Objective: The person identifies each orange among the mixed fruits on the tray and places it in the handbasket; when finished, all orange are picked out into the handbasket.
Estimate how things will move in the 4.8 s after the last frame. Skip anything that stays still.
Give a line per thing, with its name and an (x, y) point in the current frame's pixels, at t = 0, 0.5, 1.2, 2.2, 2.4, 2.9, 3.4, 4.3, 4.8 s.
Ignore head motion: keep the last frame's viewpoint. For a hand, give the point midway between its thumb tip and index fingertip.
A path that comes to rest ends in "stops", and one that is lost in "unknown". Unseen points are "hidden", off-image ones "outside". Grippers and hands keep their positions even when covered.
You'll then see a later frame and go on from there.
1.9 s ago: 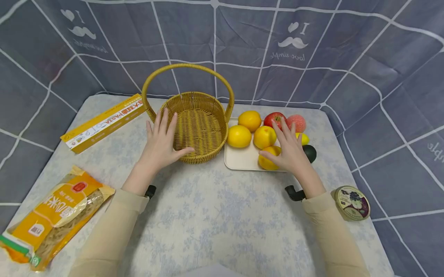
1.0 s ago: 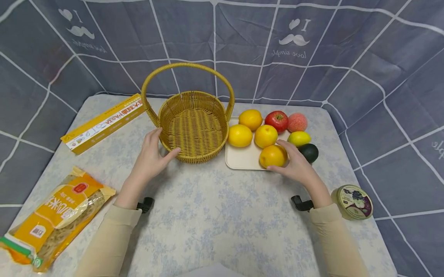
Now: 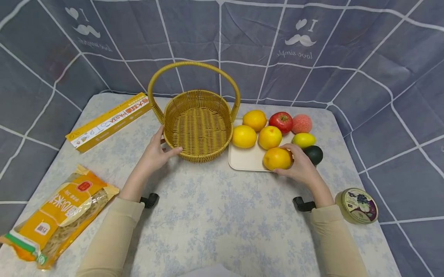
orange: (277, 160) (265, 149) (201, 125) (183, 127) stops
right hand: (276, 159) (265, 148) (200, 123) (184, 122) (185, 123) (200, 123) (243, 129) (278, 134) (273, 136)

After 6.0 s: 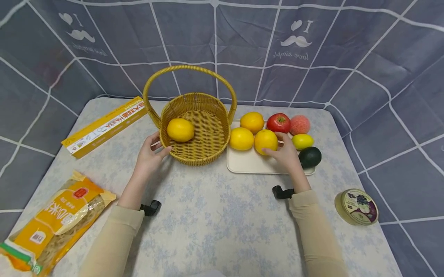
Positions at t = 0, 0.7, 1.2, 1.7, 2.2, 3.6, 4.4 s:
orange: (266, 142) (263, 134) (216, 131) (192, 141) (188, 143) (183, 144) (183, 144)
right hand: (267, 140) (264, 132) (216, 129) (190, 138) (186, 142) (188, 137) (243, 133)

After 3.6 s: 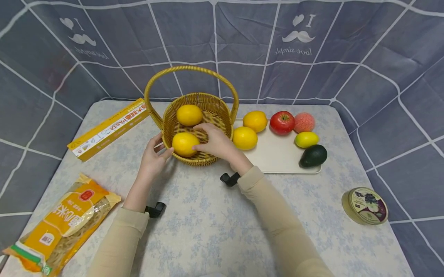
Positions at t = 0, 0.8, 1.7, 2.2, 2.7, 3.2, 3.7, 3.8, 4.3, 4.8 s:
orange: (245, 138) (245, 138) (245, 138) (244, 139) (244, 140) (244, 143) (246, 141) (247, 140) (232, 131) (209, 129)
right hand: (190, 138) (246, 132) (251, 135) (248, 137) (245, 139) (243, 142) (246, 140) (247, 139) (232, 131) (208, 127)

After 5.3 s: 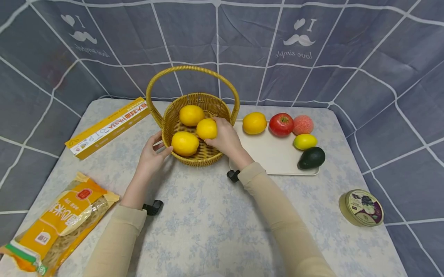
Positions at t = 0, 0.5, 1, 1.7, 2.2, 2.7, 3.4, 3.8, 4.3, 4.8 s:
right hand: (207, 128) (207, 128) (212, 128) (254, 121) (254, 116) (252, 117) (251, 123) (250, 124) stops

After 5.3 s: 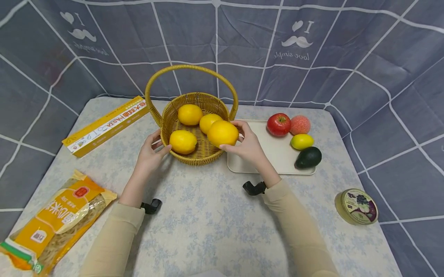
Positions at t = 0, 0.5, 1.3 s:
orange: (223, 134) (209, 137) (210, 141)
right hand: (223, 133) (206, 136) (208, 141)

